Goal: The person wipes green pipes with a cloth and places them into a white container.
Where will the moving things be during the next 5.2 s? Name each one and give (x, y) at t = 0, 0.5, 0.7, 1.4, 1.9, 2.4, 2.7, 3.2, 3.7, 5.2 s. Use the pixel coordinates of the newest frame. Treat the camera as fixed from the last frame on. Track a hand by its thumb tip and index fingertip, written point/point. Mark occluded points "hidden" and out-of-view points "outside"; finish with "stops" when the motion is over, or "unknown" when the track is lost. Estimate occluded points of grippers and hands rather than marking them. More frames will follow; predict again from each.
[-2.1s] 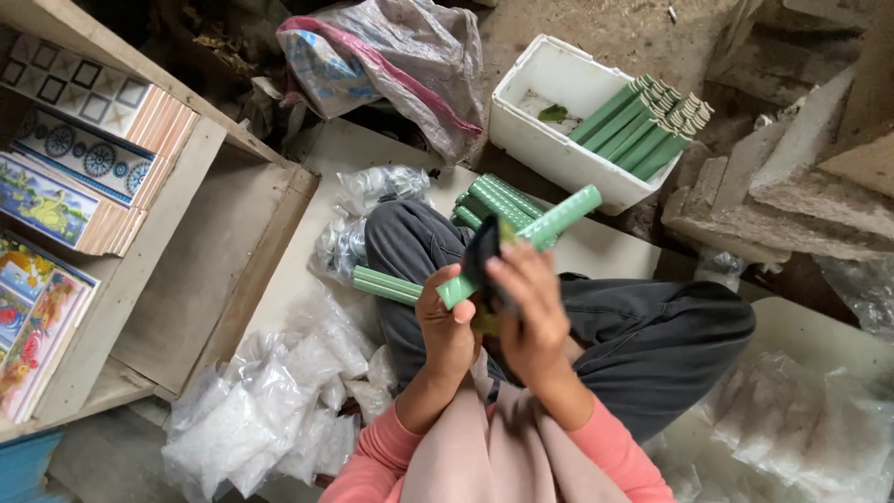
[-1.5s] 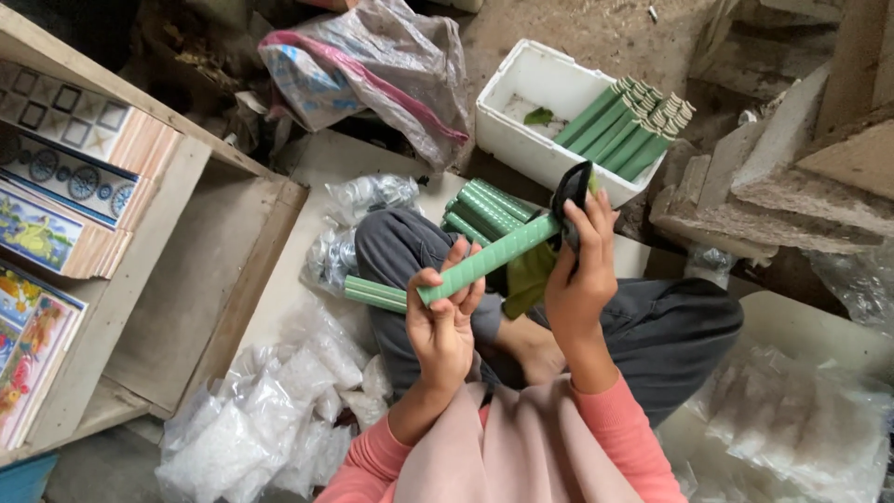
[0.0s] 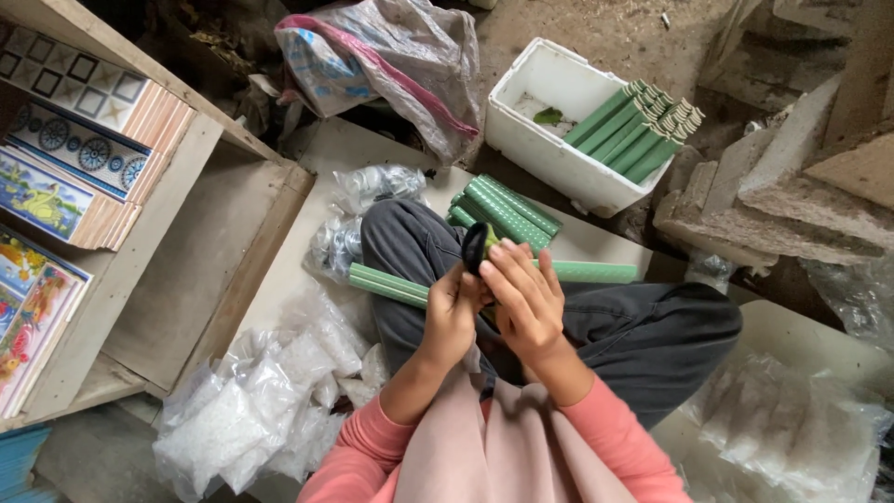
black and lime-green cloth: (479, 251) (596, 229) (572, 275) (517, 338) (528, 333) (529, 330) (535, 309) (469, 355) (516, 339) (454, 280)
green ribbed pipe piece: (552, 272) (513, 235) (519, 236) (496, 266) (502, 261) (498, 255) (479, 236) stops
green ribbed pipe piece: (402, 284) (402, 284) (402, 284) (402, 284) (402, 284) (402, 284) (402, 284) (401, 263) (440, 293) (513, 258)
left hand: (469, 269)/(495, 278) (424, 242)/(457, 218) (438, 211)/(465, 199) (465, 228)/(459, 228) (477, 232)/(464, 224) (474, 236)/(461, 218) (400, 207)/(397, 196) (359, 276)/(343, 257) (338, 286)/(360, 305) (426, 296)/(460, 269)
right hand: (504, 289)/(476, 266) (609, 233)/(615, 208) (611, 247)/(612, 227) (535, 297)/(546, 291) (545, 291)/(557, 290) (549, 280)/(567, 282) (528, 282)/(513, 267) (449, 311)/(462, 297) (519, 292)/(517, 281) (448, 328)/(442, 289)

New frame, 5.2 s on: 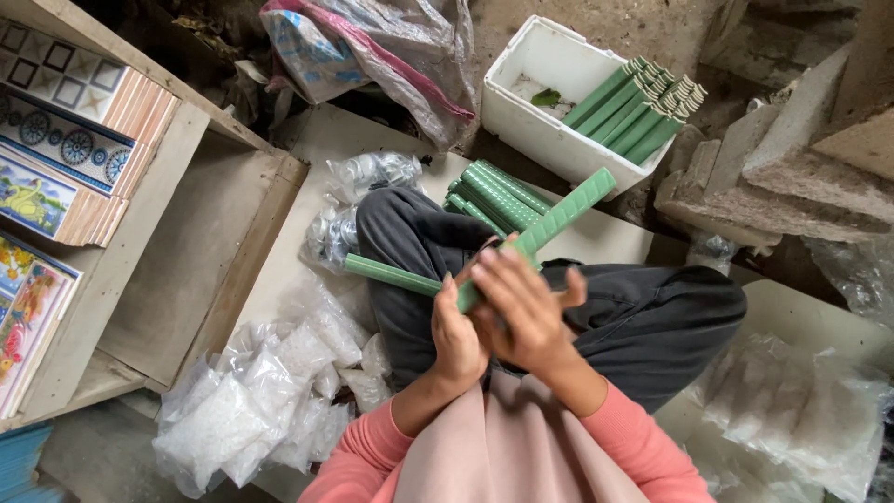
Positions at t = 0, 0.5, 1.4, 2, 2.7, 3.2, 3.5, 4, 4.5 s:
black and lime-green cloth: (483, 260) (531, 242) (583, 279) (611, 298) (555, 356) (556, 329) (555, 312) (536, 294) (569, 261)
green ribbed pipe piece: (536, 238) (524, 237) (523, 218) (520, 246) (524, 238) (509, 208) stops
green ribbed pipe piece: (400, 275) (400, 275) (400, 275) (400, 275) (400, 275) (400, 275) (400, 275) (430, 252) (522, 232)
left hand: (448, 278)/(479, 252) (440, 276)/(482, 243) (434, 275)/(457, 257) (445, 236)/(490, 236) (485, 214)/(473, 211) (454, 221)/(458, 204) (357, 244)/(354, 228) (383, 262)/(372, 244) (430, 238)/(450, 257)
right hand: (479, 307)/(471, 270) (505, 267)/(503, 238) (473, 291)/(457, 254) (636, 279)/(615, 246) (553, 287)/(556, 292) (554, 275)/(559, 282) (511, 286)/(506, 275) (473, 286)/(492, 264) (601, 222)/(610, 187)

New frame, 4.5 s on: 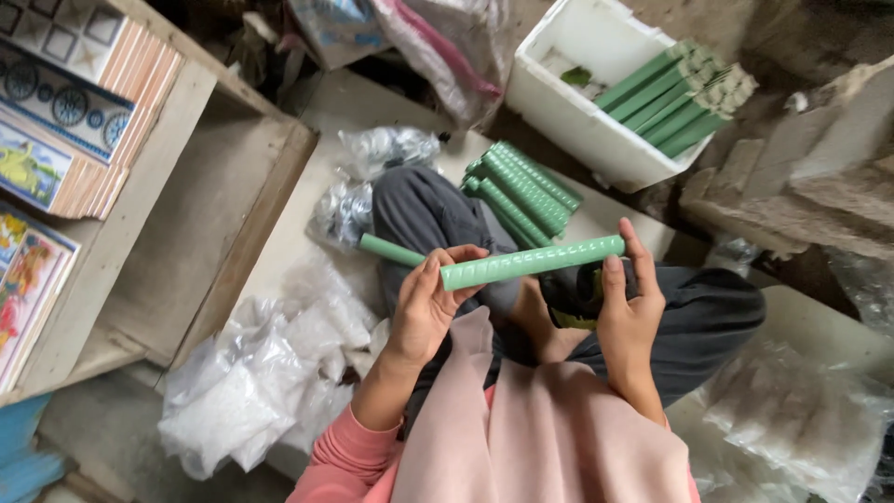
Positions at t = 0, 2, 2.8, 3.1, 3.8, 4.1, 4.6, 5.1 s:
black and lime-green cloth: (578, 293) (561, 283) (637, 240) (649, 296) (552, 321) (550, 319) (558, 332) (560, 329)
green ribbed pipe piece: (532, 263) (545, 256) (551, 264) (569, 273) (525, 246) (524, 243) (526, 250) (524, 243)
left hand: (432, 260)/(452, 281) (459, 277)/(499, 251) (458, 268)/(507, 253) (467, 236)/(526, 252) (481, 204)/(481, 202) (481, 208)/(480, 206) (479, 211)/(475, 205) (480, 207)/(473, 197)
right hand: (617, 256)/(631, 219) (596, 242)/(574, 221) (653, 244)/(644, 213) (684, 273)/(676, 245) (568, 287)/(574, 275) (572, 291)/(581, 282) (588, 303)/(594, 295) (593, 298)/(594, 283)

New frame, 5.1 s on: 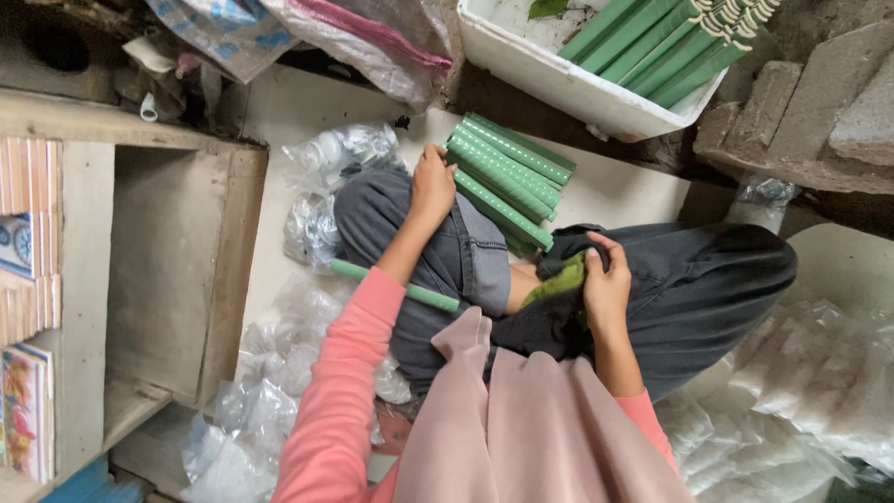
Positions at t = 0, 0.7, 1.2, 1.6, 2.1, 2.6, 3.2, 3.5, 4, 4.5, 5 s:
black and lime-green cloth: (556, 293) (522, 301) (562, 273) (589, 353) (470, 394) (458, 396) (487, 384) (615, 317) (571, 355) (542, 320) (543, 313)
green ribbed pipe piece: (503, 208) (476, 221) (476, 221) (476, 221) (476, 221) (476, 221) (476, 221) (476, 221) (476, 221) hidden hidden
green ribbed pipe piece: (395, 285) (398, 251) (441, 295) (459, 349) (488, 348) (498, 323) (483, 303) (489, 337) (500, 286) (498, 227) (500, 221)
left hand: (453, 169)/(443, 159) (341, 236)/(342, 223) (322, 306)/(409, 273) (364, 341)/(447, 289) (383, 362)/(439, 307) (392, 350)/(448, 301) (396, 333)/(436, 293) (373, 342)/(434, 314) (413, 228)/(450, 237) (459, 192)/(449, 181) (461, 200)/(448, 181)
right hand: (589, 255)/(589, 238) (470, 266)/(470, 258) (572, 216)/(563, 223) (669, 257)/(639, 224) (444, 396)/(411, 375) (455, 396)/(414, 374) (519, 325)/(480, 292) (680, 278)/(664, 240) (599, 290)/(593, 282) (546, 261)/(552, 262) (545, 252)/(559, 252)

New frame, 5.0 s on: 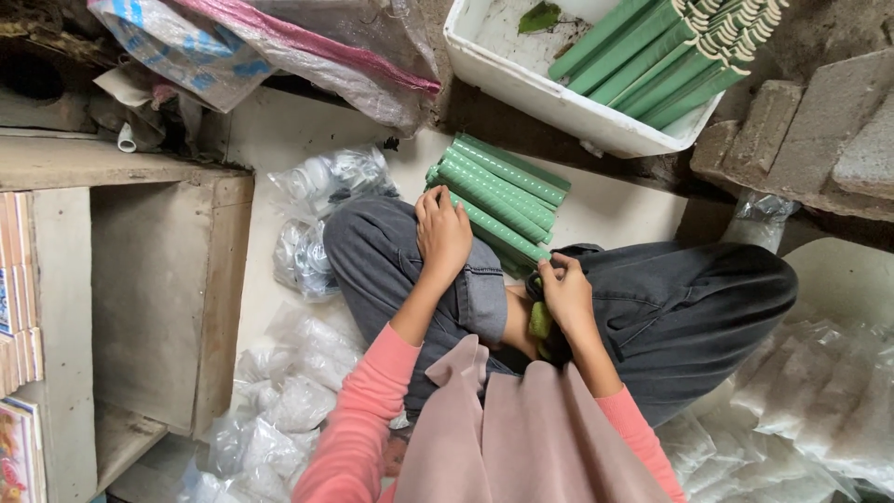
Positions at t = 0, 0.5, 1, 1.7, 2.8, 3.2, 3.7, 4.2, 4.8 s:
black and lime-green cloth: (545, 321) (551, 290) (551, 290) (551, 290) (551, 290) (551, 290) (551, 290) (551, 290) (546, 313)
green ribbed pipe piece: hidden hidden (616, 41) (608, 60) (444, 201) (396, 321) (380, 322) (393, 337) (434, 335)
green ribbed pipe piece: hidden hidden hidden hidden (451, 183) (405, 315) (391, 319) stops
small stack of green pipe pieces: hidden hidden hidden hidden (448, 181) (407, 319) (395, 325) (399, 338) (399, 338)
left hand: (459, 209)/(445, 189) (489, 167)/(484, 132) (605, 25)/outside (609, 34)/(608, 4) (425, 245)/(416, 187) (380, 345)/(373, 320) (355, 344)/(352, 328) (350, 394)/(379, 332) (366, 361)/(439, 313)
right hand: (545, 259)/(559, 258) (628, 216)/(637, 195) (648, 15)/outside (629, 20)/outside (521, 150)/(517, 107) (437, 279)/(433, 264) (423, 279)/(421, 265) (455, 265)/(442, 246) (543, 311)/(542, 288)

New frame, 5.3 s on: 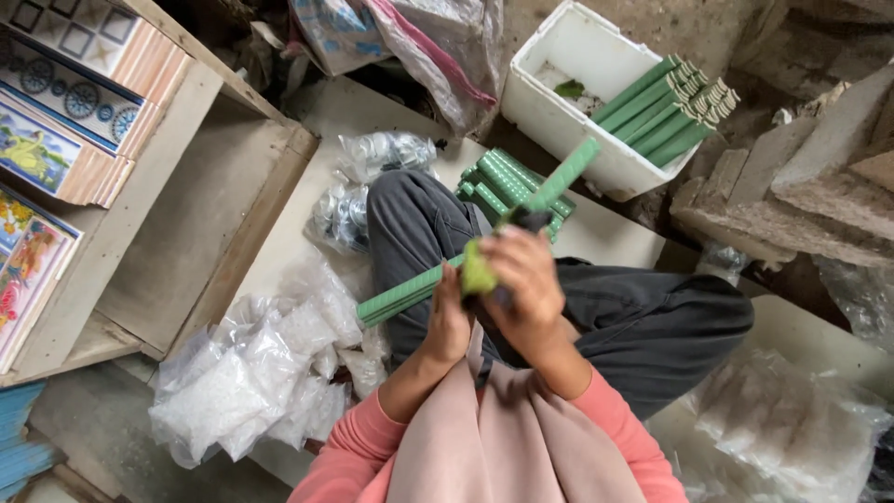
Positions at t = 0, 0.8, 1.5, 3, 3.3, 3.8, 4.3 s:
black and lime-green cloth: (496, 258) (591, 205) (557, 304) (503, 301) (498, 305) (529, 306) (504, 282)
green ribbed pipe piece: (532, 208) (516, 231) (519, 218) (516, 207) (516, 207) (516, 207) hidden
green ribbed pipe piece: (411, 288) (411, 288) (411, 288) (433, 270) (429, 274) (466, 282) (497, 271)
left hand: (444, 270)/(478, 259) (457, 247)/(496, 235) (496, 184)/(486, 193) (378, 287)/(369, 290) (381, 294)/(369, 290) (388, 294)/(416, 269) (401, 302)/(475, 268)
right hand: (477, 272)/(489, 252) (603, 170)/(608, 162) (564, 267)/(560, 254) (476, 262)/(479, 230) (476, 278)/(487, 238) (535, 258)/(535, 214) (501, 281)/(507, 250)

